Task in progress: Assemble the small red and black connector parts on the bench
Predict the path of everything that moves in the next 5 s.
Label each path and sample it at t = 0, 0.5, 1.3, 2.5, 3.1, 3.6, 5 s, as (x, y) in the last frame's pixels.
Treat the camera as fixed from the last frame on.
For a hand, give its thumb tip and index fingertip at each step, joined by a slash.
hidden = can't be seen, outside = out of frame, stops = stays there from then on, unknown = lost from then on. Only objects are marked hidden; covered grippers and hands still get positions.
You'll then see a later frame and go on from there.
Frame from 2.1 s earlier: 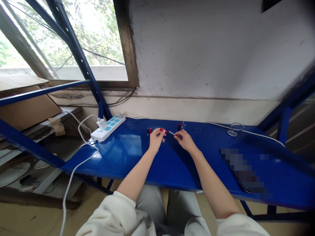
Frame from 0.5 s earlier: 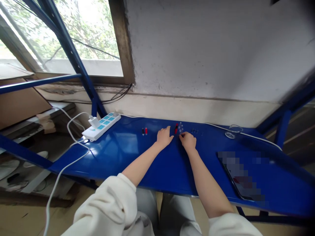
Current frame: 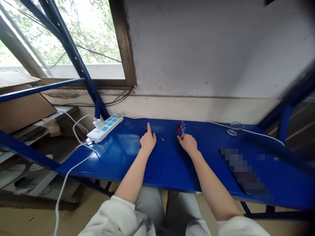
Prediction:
small red connector cap: (155, 132) (161, 133) (169, 133) (163, 131) (175, 133) (177, 133) (178, 133)
small clear connector tube: hidden hidden (172, 134) (174, 134) (184, 135) stops
small clear connector tube: (146, 134) (146, 134) (146, 134) (146, 134) (146, 134) (146, 134) (152, 132)
left hand: (154, 134)/(148, 123) (158, 132)/(160, 130) (166, 132)/(166, 133) (165, 131)/(164, 132) (177, 136)/(176, 136) (179, 135)/(178, 135) (150, 130)/(152, 129)
right hand: (178, 136)/(181, 142) (173, 134)/(174, 139) (173, 133)/(173, 137) (177, 138)/(176, 137) (184, 136)/(185, 137) (183, 137)/(184, 137) (171, 137)/(174, 143)

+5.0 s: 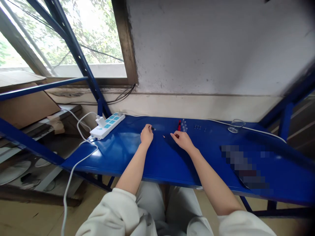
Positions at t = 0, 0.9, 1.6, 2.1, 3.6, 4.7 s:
small black connector cap: (151, 128) (169, 131) (166, 131) (165, 128) (177, 132) (173, 128)
small clear connector tube: (154, 129) hidden (170, 132) (171, 131) (185, 134) (180, 135)
left hand: (151, 127)/(153, 127) (166, 129)/(167, 130) (163, 126)/(163, 134) (167, 129)/(168, 127) (178, 134)/(180, 129) (174, 128)/(175, 127)
right hand: (172, 133)/(175, 139) (174, 128)/(173, 136) (171, 131)/(170, 135) (171, 133)/(171, 131) (184, 138)/(186, 137) (180, 136)/(180, 137)

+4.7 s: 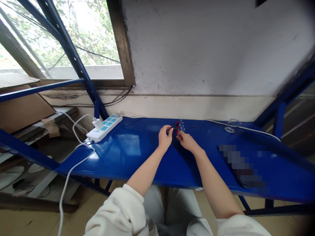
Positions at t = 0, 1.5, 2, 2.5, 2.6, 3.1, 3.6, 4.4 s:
small black connector cap: (171, 129) (174, 130) (173, 130) (169, 130) (165, 131) (145, 129) stops
small clear connector tube: (178, 136) hidden hidden (172, 132) (169, 134) hidden hidden (145, 133)
left hand: (172, 129)/(172, 128) (175, 131)/(176, 127) (174, 130)/(175, 128) (171, 133)/(170, 133) (166, 132)/(166, 133) (146, 131)/(145, 133) (146, 134)/(145, 135) (176, 136)/(179, 125)
right hand: (178, 137)/(177, 137) (177, 135)/(178, 137) (176, 135)/(176, 136) (171, 135)/(171, 135) (169, 137)/(169, 134) (173, 135)/(171, 135) (189, 129)/(189, 127) (183, 136)/(184, 135)

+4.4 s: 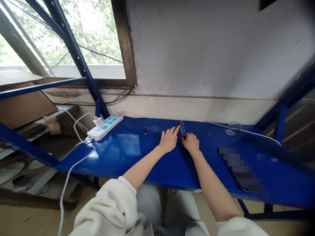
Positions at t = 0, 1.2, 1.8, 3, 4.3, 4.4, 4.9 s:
small red connector cap: hidden (170, 132) (171, 132) (174, 135) (149, 130) stops
small clear connector tube: hidden (183, 133) (176, 134) (176, 136) (149, 133) stops
left hand: (177, 136)/(179, 126) (168, 133)/(168, 134) (168, 132)/(168, 133) (171, 135)/(173, 134) (148, 127)/(149, 127) stops
right hand: (183, 137)/(185, 136) (183, 136)/(183, 137) (175, 138)/(175, 139) (176, 137)/(175, 137) (173, 138)/(171, 139) (173, 138)/(172, 139) (176, 137)/(175, 138)

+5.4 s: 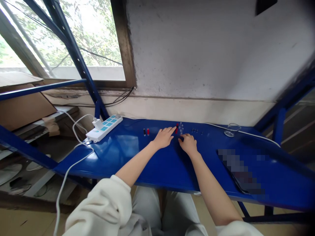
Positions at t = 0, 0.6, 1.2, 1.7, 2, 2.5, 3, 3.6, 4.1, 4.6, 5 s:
small red connector cap: (177, 130) (174, 131) (166, 133) (166, 133) (167, 133) (172, 133) (152, 132) stops
small clear connector tube: hidden hidden (178, 131) (173, 132) (174, 132) (175, 134) (163, 135) (152, 135) stops
left hand: (173, 136)/(177, 127) (173, 132)/(174, 132) (164, 133)/(163, 133) (164, 133)/(163, 133) (164, 133)/(164, 132) (168, 131)/(168, 131) (152, 128)/(152, 129) (151, 129)/(152, 129) (152, 129)/(152, 129) (168, 131)/(169, 130) (174, 135)/(177, 125)
right hand: (180, 138)/(181, 135) (177, 139)/(179, 134) (176, 138)/(175, 135) (177, 132)/(177, 132) (178, 131)/(177, 132) (175, 132)/(173, 131) (174, 136)/(171, 133) (174, 136)/(171, 133) (174, 136)/(171, 133) (177, 137)/(174, 135) (181, 137)/(181, 136)

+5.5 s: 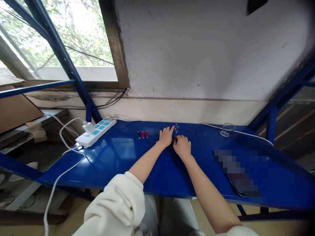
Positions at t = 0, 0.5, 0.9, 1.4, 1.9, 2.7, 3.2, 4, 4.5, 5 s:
small black connector cap: (168, 133) (167, 134) (159, 138) (159, 139) (157, 138) (160, 137) (165, 140) (153, 134) stops
small clear connector tube: hidden hidden hidden hidden (172, 132) (168, 135) (168, 139) (153, 137) stops
left hand: (172, 134)/(174, 126) (168, 134)/(169, 133) (161, 139)/(161, 137) (160, 140)/(161, 138) (159, 139)/(159, 138) (158, 138)/(158, 137) (163, 141)/(162, 140) (152, 131)/(153, 132) (149, 132)/(152, 132) (152, 132)/(155, 128)
right hand: (176, 140)/(175, 139) (173, 138)/(175, 134) (172, 136)/(175, 132) (172, 135)/(175, 132) (173, 137)/(172, 136) (174, 133)/(173, 135) (169, 136)/(169, 138) (168, 138)/(165, 137) stops

